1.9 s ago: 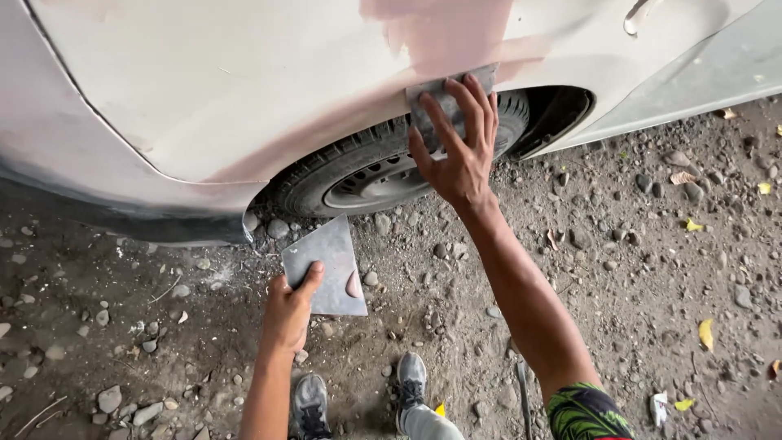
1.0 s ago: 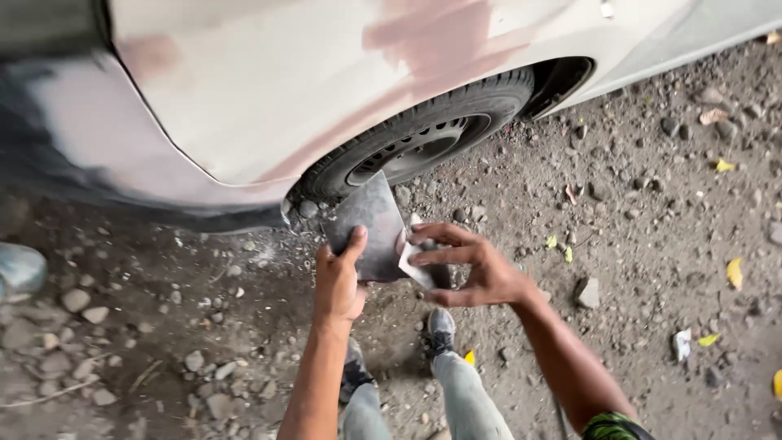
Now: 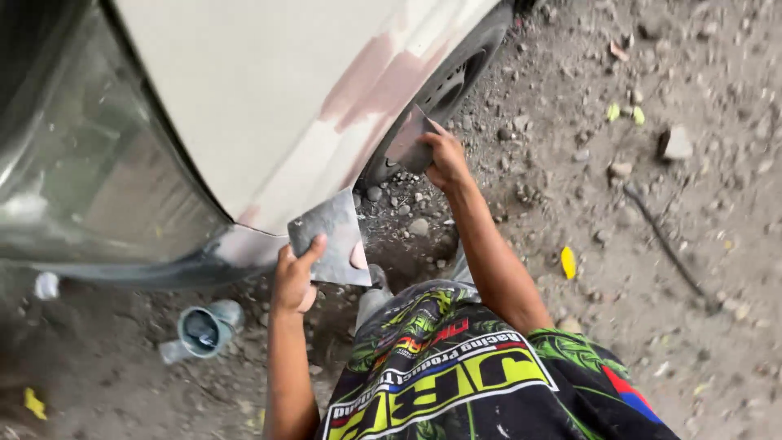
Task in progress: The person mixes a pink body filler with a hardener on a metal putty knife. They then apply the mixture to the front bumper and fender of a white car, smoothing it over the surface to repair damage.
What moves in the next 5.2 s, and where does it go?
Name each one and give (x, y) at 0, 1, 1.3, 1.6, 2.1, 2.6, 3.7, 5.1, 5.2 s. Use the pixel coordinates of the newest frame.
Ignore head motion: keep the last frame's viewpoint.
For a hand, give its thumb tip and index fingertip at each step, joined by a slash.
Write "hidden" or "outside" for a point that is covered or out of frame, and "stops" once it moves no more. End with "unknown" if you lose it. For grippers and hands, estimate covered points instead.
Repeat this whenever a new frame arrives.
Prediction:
large metal putty knife with a blob of pink filler: (332, 240) (321, 233) (324, 223) (330, 214) (343, 203) (347, 197) (344, 216) (301, 258) (303, 258)
small metal filler spreader: (412, 138) (413, 126) (410, 113) (426, 110) (428, 92) (448, 73) (397, 248) (391, 139) (386, 141)
left hand: (320, 239)/(324, 230) (313, 228)/(320, 222) (316, 221)/(322, 216) (322, 212)/(327, 207) (334, 201)/(339, 195) (337, 196)/(342, 191) (337, 215)/(347, 204) (294, 258)/(300, 249) (297, 256)/(302, 247)
right hand: (420, 136)/(414, 114) (421, 127)/(421, 104) (416, 109)/(411, 92) (434, 109)/(435, 86) (435, 89)/(433, 83) (463, 67)/(466, 71) (408, 272)/(382, 256) (389, 143)/(386, 136) (383, 144)/(382, 130)

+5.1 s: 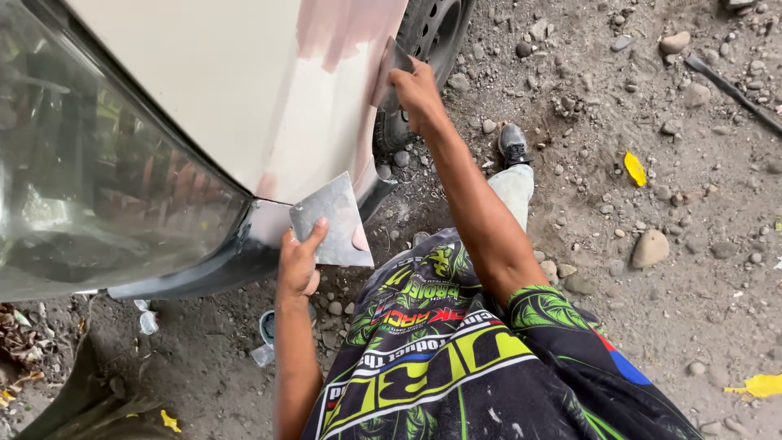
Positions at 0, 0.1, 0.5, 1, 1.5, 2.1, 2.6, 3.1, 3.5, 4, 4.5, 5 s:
large metal putty knife with a blob of pink filler: (332, 221) (334, 221) (337, 216) (338, 216) (333, 220) (330, 223) (331, 221) (335, 220) (336, 201) (349, 196) (319, 221) (314, 228)
small metal filler spreader: (391, 73) (386, 76) (400, 77) (385, 71) (386, 96) (393, 90) (384, 87) (391, 67) (418, 111) (419, 200) (399, 131) (377, 119)
left hand: (324, 222)/(329, 213) (326, 219)/(331, 211) (330, 215)/(334, 209) (331, 212)/(337, 207) (325, 219)/(330, 213) (322, 221)/(328, 215) (324, 219)/(331, 215) (328, 218)/(334, 213) (329, 197)/(335, 186) (342, 191)/(351, 185) (311, 221)/(315, 210) (307, 227)/(312, 216)
right hand: (390, 78)/(386, 73) (383, 80)/(378, 66) (401, 79)/(398, 73) (383, 73)/(377, 64) (385, 101)/(378, 93) (395, 100)/(392, 93) (386, 101)/(377, 79) (391, 68)/(389, 65) (430, 133)/(420, 89) (446, 225)/(401, 218) (404, 143)/(392, 113) (373, 130)/(370, 98)

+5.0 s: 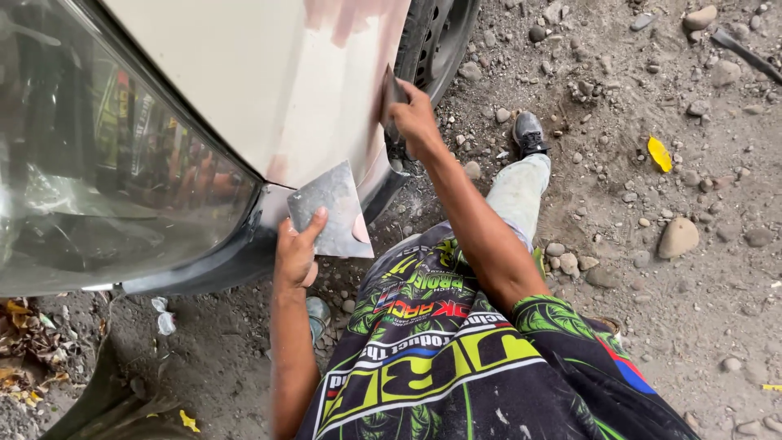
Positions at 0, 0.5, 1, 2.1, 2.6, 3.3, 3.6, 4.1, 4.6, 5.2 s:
large metal putty knife with a blob of pink filler: (331, 213) (332, 212) (335, 218) (329, 239) (323, 248) (318, 255) (321, 256) (318, 259) (325, 252) (323, 234)
small metal filler spreader: (392, 101) (402, 112) (381, 126) (398, 141) (375, 158) (376, 155) (391, 169) (382, 147) (390, 190) (398, 221)
left hand: (324, 211)/(329, 201) (325, 213)/(330, 204) (328, 217)/(333, 209) (323, 237)/(328, 229) (317, 248)/(322, 240) (312, 255)/(319, 248) (315, 256)/(321, 249) (311, 260)/(317, 254) (320, 252)/(325, 244) (321, 235)/(326, 224)
right hand: (389, 113)/(384, 80) (405, 122)/(396, 97) (380, 138)/(378, 103) (396, 151)/(392, 119) (379, 170)/(376, 136) (371, 172)/(374, 141) (391, 184)/(387, 153) (382, 163)/(380, 132) (389, 201)/(384, 172) (421, 238)/(389, 223)

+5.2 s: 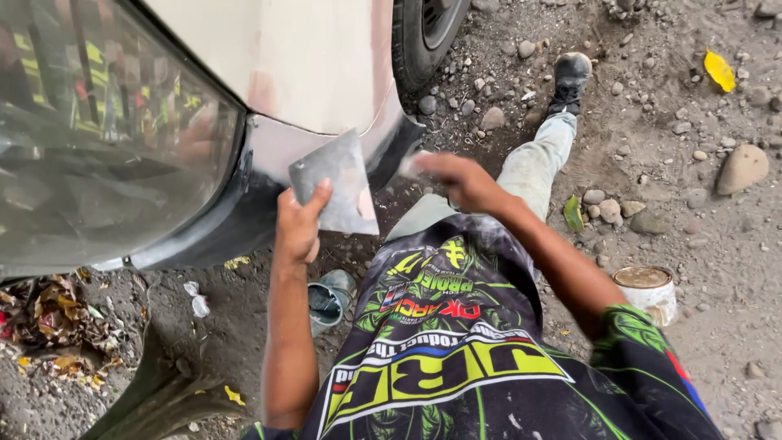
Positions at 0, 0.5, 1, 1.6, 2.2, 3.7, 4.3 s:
large metal putty knife with a blob of pink filler: (335, 185) (338, 208) (340, 209) (339, 207) (340, 205) (349, 191) (371, 170)
small metal filler spreader: (418, 166) (398, 86) (383, 128) (406, 102) (389, 90) (408, 145) (453, 164)
left hand: (332, 184)/(337, 174) (333, 206)/(338, 201) (335, 205)/(340, 200) (334, 205)/(341, 200) (334, 202)/(341, 198) (345, 189)/(348, 183) (361, 168)/(367, 159)
right hand: (446, 184)/(408, 168) (399, 102)/(392, 72) (387, 145)/(382, 112) (405, 119)/(398, 82) (383, 109)/(390, 72) (408, 163)/(399, 123) (464, 188)/(431, 170)

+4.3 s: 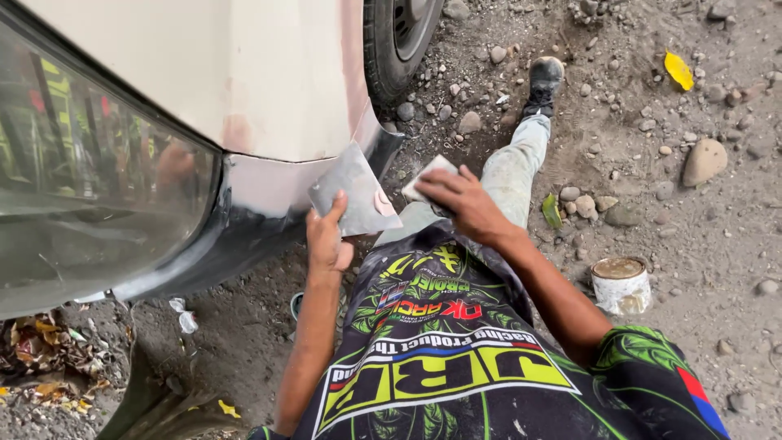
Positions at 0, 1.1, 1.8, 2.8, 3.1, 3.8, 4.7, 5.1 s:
large metal putty knife with a blob of pink filler: (353, 194) (335, 215) (345, 214) (421, 207) (415, 222) (410, 235) (418, 203) (384, 206)
small metal filler spreader: (433, 183) (387, 91) (418, 81) (405, 9) (389, 22) (392, 115) (444, 186) (443, 215)
left hand: (343, 193)/(349, 183) (329, 215)/(330, 204) (338, 216)/(343, 207) (417, 211)/(424, 208) (411, 225)/(419, 227) (404, 239)/(413, 236) (416, 214)/(423, 218) (384, 213)/(397, 228)
right hand: (444, 205)/(411, 190) (388, 109)/(379, 75) (422, 104)/(419, 64) (404, 26)/outside (389, 44)/(381, 7) (394, 137)/(384, 110) (452, 212)/(435, 187) (457, 241)/(432, 219)

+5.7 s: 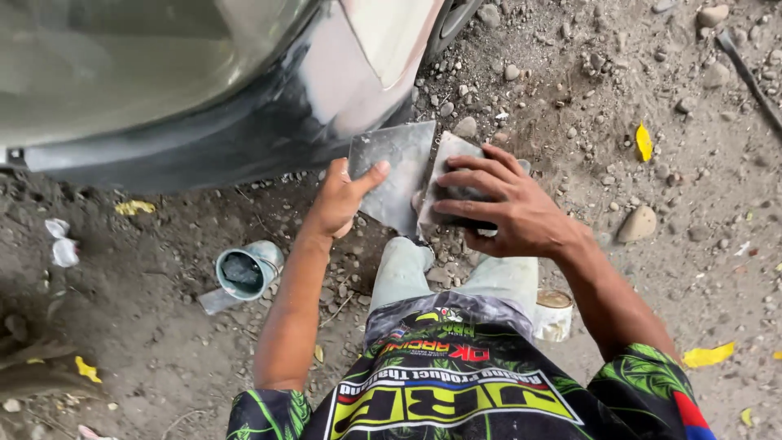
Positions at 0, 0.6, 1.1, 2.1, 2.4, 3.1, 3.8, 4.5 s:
large metal putty knife with a blob of pink filler: (392, 174) (363, 149) (347, 174) (365, 201) (363, 203) (380, 201) (395, 189) (435, 95)
small metal filler spreader: (455, 183) (414, 99) (395, 95) (416, 93) (412, 82) (430, 94) (447, 57) (558, 66)
left hand: (385, 167)/(391, 160) (358, 147)/(360, 143) (345, 172)/(351, 170) (362, 202)/(363, 199) (360, 205)/(363, 201) (377, 201)/(379, 200) (389, 182)/(387, 179) (424, 110)/(397, 98)
right hand: (465, 229)/(436, 208) (415, 101)/(410, 82) (388, 100)/(392, 86) (421, 82)/(414, 68) (416, 72)/(408, 61) (441, 82)/(427, 70) (470, 27)/(446, 20) (584, 45)/(542, 42)

